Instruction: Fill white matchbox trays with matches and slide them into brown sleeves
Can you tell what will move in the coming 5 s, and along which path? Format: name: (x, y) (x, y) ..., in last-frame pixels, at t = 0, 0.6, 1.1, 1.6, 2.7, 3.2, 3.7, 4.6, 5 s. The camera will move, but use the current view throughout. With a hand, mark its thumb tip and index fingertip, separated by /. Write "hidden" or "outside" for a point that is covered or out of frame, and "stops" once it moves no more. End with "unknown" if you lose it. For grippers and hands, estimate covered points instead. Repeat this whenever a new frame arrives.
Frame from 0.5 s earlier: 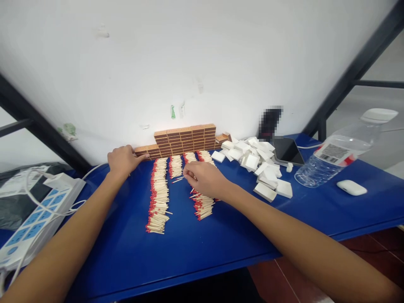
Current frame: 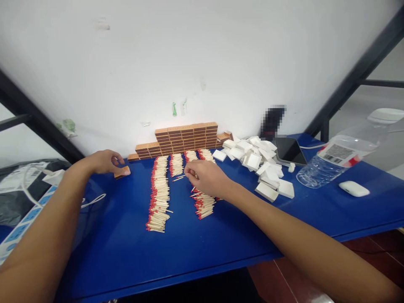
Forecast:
brown matchbox sleeve: (122, 172) (123, 154) (132, 171) (130, 186) hidden hidden hidden hidden hidden
white matchbox tray: (219, 156) (219, 156) (219, 155) (218, 154) (161, 179) (167, 179) (158, 175) (163, 185) (166, 190)
left hand: (129, 173)/(123, 165) (129, 163)/(122, 154) (137, 177)/(134, 170) (136, 190)/(136, 181) (167, 182)/(166, 184) (165, 186)/(170, 178) (161, 184)/(157, 166) (165, 193)/(165, 171) (169, 198)/(168, 169)
right hand: (191, 174)/(189, 178) (190, 174)/(189, 178) (205, 152)/(203, 156) (219, 157)/(219, 150) (174, 183)/(165, 179) (175, 182)/(171, 176) (166, 198)/(170, 198) (173, 191)/(176, 193) (175, 190)/(177, 192)

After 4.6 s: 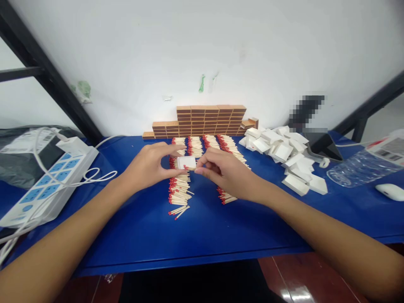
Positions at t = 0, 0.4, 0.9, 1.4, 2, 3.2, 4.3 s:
white matchbox tray: (186, 162) (191, 167) (192, 167) (193, 168) (193, 168) (185, 154) (196, 163)
pinch of red-tipped matches: hidden hidden hidden hidden hidden (179, 209) (195, 168)
left hand: (187, 171)/(187, 148) (192, 177)/(194, 145) (192, 179)/(195, 145) (192, 179)/(195, 147) (191, 179)/(198, 149) (181, 162)/(184, 141) (193, 173)/(195, 151)
right hand: (197, 170)/(199, 172) (198, 169)/(200, 171) (199, 171)/(201, 171) (197, 172)/(201, 171) (199, 174)/(201, 175) (191, 203)/(193, 206) (203, 165)/(201, 163)

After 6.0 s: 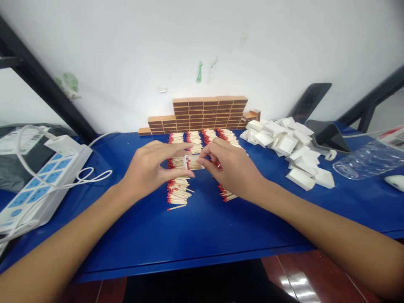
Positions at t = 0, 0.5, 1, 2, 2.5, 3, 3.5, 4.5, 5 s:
white matchbox tray: (193, 162) (192, 160) (183, 150) (183, 149) (183, 149) (183, 150) (191, 160) (184, 146) (186, 152)
pinch of red-tipped matches: hidden hidden hidden hidden hidden (174, 205) (192, 157) hidden hidden
pinch of red-tipped matches: hidden hidden hidden hidden hidden hidden (177, 204) (177, 204) (180, 212)
left hand: (194, 175)/(193, 148) (193, 170)/(191, 143) (182, 158)/(180, 134) (182, 156)/(181, 132) (182, 158)/(180, 132) (182, 158)/(180, 133) (190, 168)/(185, 137) (183, 155)/(176, 133) (186, 160)/(181, 137)
right hand: (202, 160)/(203, 161) (200, 158)/(201, 161) (183, 210)/(184, 209) (181, 207)/(183, 204) (181, 207)/(183, 206) (180, 207)/(181, 210) (199, 158)/(200, 160) (188, 193)/(189, 193) (184, 203)/(187, 205)

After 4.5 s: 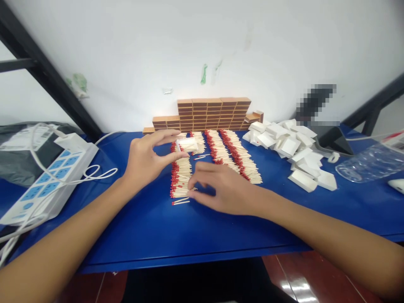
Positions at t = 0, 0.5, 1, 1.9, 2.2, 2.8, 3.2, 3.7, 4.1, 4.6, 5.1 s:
white matchbox tray: (187, 145) (190, 151) (190, 153) (198, 160) (193, 152) (192, 153) (195, 158) (196, 158) (194, 156) (191, 152) (191, 152)
pinch of red-tipped matches: (181, 201) (183, 210) (184, 212) (198, 160) hidden hidden hidden hidden hidden hidden hidden
left hand: (187, 154)/(181, 133) (189, 158)/(185, 136) (190, 160)/(185, 136) (200, 170)/(194, 145) (192, 161)/(187, 138) (190, 162)/(186, 137) (193, 168)/(193, 140) (196, 171)/(194, 143) (194, 166)/(192, 140) (190, 160)/(186, 136) (192, 159)/(187, 136)
right hand: (191, 191)/(192, 191) (187, 200)/(189, 203) (189, 208)/(193, 208) (204, 157)/(204, 160) (190, 189)/(190, 188) (193, 180)/(194, 179) (206, 159)/(207, 158) (203, 162)/(206, 162) (202, 160)/(207, 162) (190, 195)/(188, 200) (189, 198)/(190, 200)

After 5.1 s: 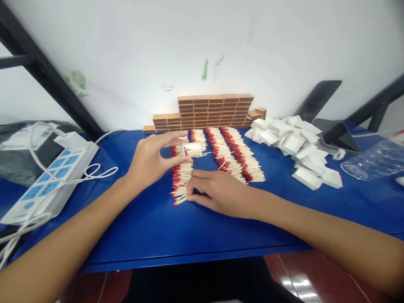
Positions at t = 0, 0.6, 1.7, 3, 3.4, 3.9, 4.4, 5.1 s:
white matchbox tray: (193, 150) (193, 152) (193, 149) (196, 154) (198, 157) (195, 153) stops
pinch of red-tipped matches: (181, 199) (195, 161) hidden hidden hidden hidden hidden hidden
pinch of red-tipped matches: hidden hidden hidden hidden hidden hidden (181, 200) (197, 158)
left hand: (193, 158)/(188, 134) (193, 159)/(189, 135) (194, 159)/(188, 136) (195, 164)/(191, 138) (200, 168)/(193, 143) (197, 160)/(190, 139) stops
right hand: (191, 196)/(191, 199) (204, 163)/(205, 164) (198, 172)/(199, 173) (206, 153)/(208, 156) (207, 156)/(207, 158) (196, 178)/(196, 179) (189, 199)/(191, 201) (202, 161)/(205, 163)

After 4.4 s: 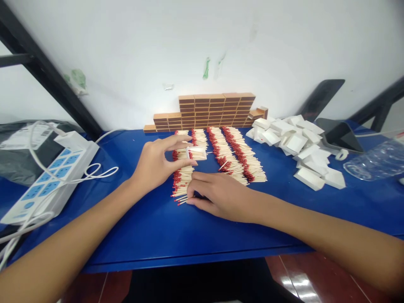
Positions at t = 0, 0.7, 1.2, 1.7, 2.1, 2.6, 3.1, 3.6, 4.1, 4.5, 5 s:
pinch of red-tipped matches: (182, 200) (198, 158) hidden hidden hidden hidden hidden hidden hidden hidden hidden
pinch of red-tipped matches: hidden (183, 198) (183, 198) (180, 199) (180, 198) (195, 164) (198, 153) hidden hidden hidden hidden
right hand: (190, 199)/(193, 201) (203, 161)/(207, 163) (199, 170)/(200, 172) (189, 197)/(188, 197) (189, 196)/(188, 197) (202, 162)/(203, 165) (207, 155)/(206, 157) (191, 194)/(190, 197) (190, 198)/(191, 198) (190, 198)/(192, 199) (212, 148)/(214, 150)

